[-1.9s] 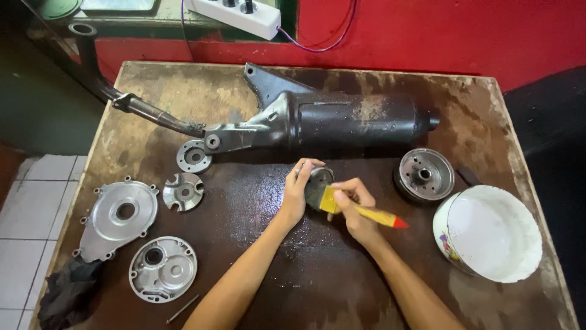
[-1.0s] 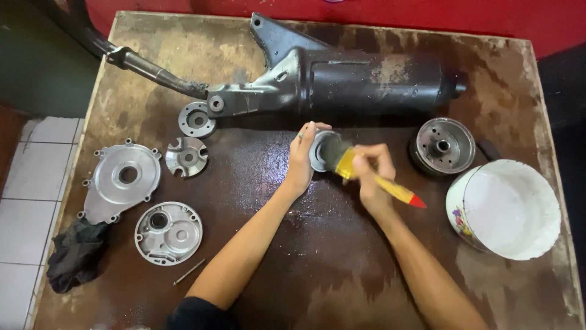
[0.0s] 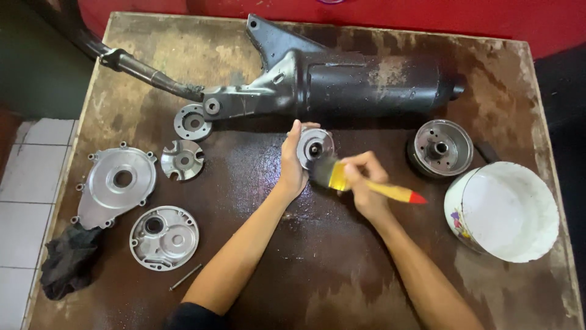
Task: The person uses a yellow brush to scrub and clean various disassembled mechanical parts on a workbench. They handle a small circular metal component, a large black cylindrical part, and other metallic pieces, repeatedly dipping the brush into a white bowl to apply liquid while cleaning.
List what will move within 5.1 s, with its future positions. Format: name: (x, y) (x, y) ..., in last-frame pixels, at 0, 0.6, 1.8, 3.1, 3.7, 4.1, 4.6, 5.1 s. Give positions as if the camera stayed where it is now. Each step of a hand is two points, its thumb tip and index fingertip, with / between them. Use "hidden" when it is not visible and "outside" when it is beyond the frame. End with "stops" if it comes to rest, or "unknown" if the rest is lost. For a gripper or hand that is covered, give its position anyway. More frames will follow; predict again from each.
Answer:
yellow paintbrush with red tip: (364, 184) (369, 176) (375, 170) (369, 184) (373, 178) stops
left hand: (293, 121)/(318, 124) (296, 122)/(320, 125) (313, 129)/(329, 134) (304, 126)/(326, 131) (284, 122)/(313, 124) stops
right hand: (344, 168)/(343, 167) (365, 154)/(364, 149) (368, 151)/(370, 143) (347, 167)/(346, 164) (366, 155)/(364, 153) (359, 158)/(356, 157) (362, 155)/(360, 153) (365, 154)/(363, 149)

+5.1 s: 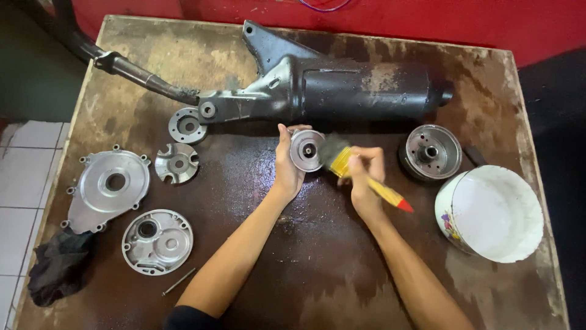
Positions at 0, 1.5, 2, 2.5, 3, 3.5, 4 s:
yellow paintbrush with red tip: (367, 179) (364, 183) (361, 187) (357, 189) (360, 186) (358, 186) (362, 181)
right hand: (357, 158)/(356, 153) (357, 159)/(356, 153) (351, 161)/(350, 157) (349, 166)/(347, 162) (345, 165)/(345, 160) (340, 169)/(340, 165) (339, 169)/(339, 165)

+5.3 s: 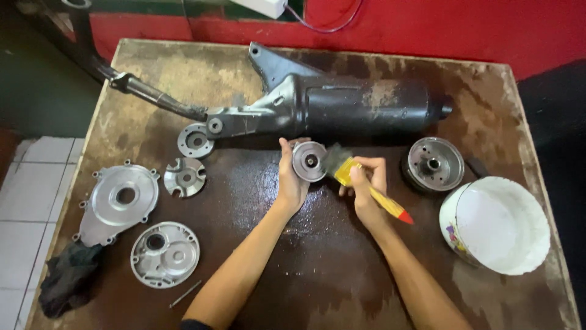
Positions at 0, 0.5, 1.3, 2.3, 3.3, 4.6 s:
yellow paintbrush with red tip: (368, 188) (370, 185) (366, 189) (362, 190) (360, 197) (372, 186)
small round silver metal cap: (310, 161) (312, 158) (314, 160) (320, 165) (325, 166) (319, 163)
left hand: (280, 140)/(307, 140) (283, 138)/(310, 139) (284, 137)/(310, 138) (294, 140)/(318, 143) (305, 145)/(325, 147) (292, 140)/(317, 141)

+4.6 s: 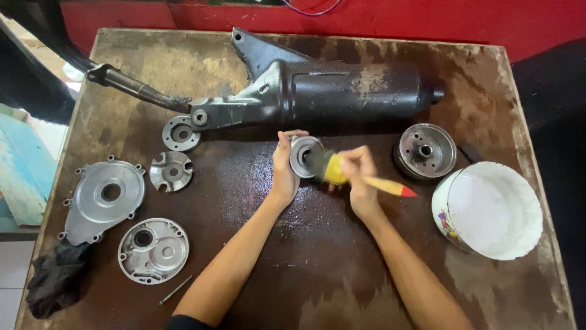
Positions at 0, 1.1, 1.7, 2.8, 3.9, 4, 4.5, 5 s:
yellow paintbrush with red tip: (361, 178) (356, 189) (363, 176) (351, 193) (363, 176) (355, 185) stops
right hand: (338, 169)/(335, 166) (341, 165)/(342, 160) (344, 166)/(344, 162) (336, 173)/(339, 165) (346, 162)/(346, 158) (339, 166)/(343, 160) (339, 168)/(342, 162) (336, 171)/(337, 167)

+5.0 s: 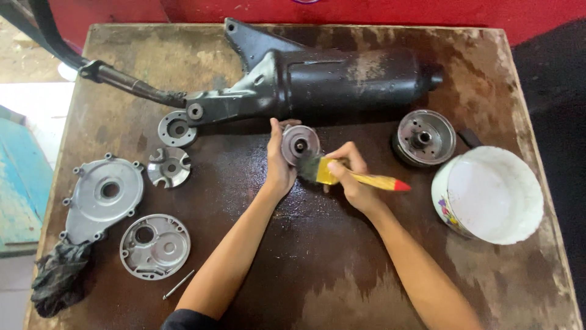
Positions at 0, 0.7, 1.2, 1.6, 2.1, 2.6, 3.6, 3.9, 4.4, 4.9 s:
yellow paintbrush with red tip: (352, 176) (559, 189) (463, 195) (371, 175) (352, 168) (343, 168) (356, 169) (359, 162) stops
small round silver metal cap: (300, 146) (318, 138) (319, 140) (311, 154) (313, 146) (309, 146) stops
left hand: (270, 121)/(296, 124) (298, 133)/(317, 117) (285, 129)/(322, 127) (294, 133)/(308, 122) (296, 129)/(313, 117) (275, 126)/(310, 119) (269, 123)/(307, 122) (270, 123)/(308, 121) (270, 123)/(308, 122) (275, 124)/(310, 121)
right hand: (335, 159)/(335, 156) (533, 168)/(536, 167) (435, 164)/(434, 159) (343, 155)/(344, 145) (332, 153)/(330, 146) (318, 155)/(318, 146) (330, 156)/(326, 148) (332, 159)/(327, 150) (330, 166)/(326, 155) (327, 162)/(323, 152)

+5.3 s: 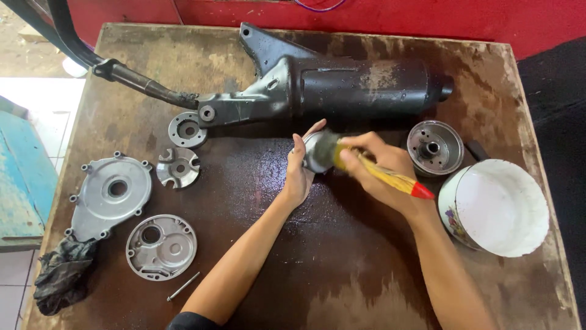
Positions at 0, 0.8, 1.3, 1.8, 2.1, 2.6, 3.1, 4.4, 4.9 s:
yellow paintbrush with red tip: (370, 168) (389, 161) (387, 158) (401, 149) (394, 157) (384, 162) (371, 169) (365, 181) (368, 181)
small round silver metal cap: (320, 152) (331, 164) (332, 158) (327, 161) (330, 157) (323, 155) (316, 152) (320, 157) (317, 157)
left hand: (292, 135)/(323, 124) (321, 155)/(337, 130) (315, 148)/(335, 129) (311, 154)/(328, 128) (315, 149)/(330, 124) (298, 140)/(324, 122) (282, 130)/(322, 130) (291, 130)/(327, 132) (287, 131)/(324, 133)
right hand: (349, 148)/(351, 136) (358, 146)/(354, 143) (355, 148)/(350, 145) (370, 134)/(367, 131) (365, 143)/(363, 136) (361, 142)/(361, 134) (348, 146)/(348, 136) (335, 170)/(333, 155) (338, 176)/(334, 162)

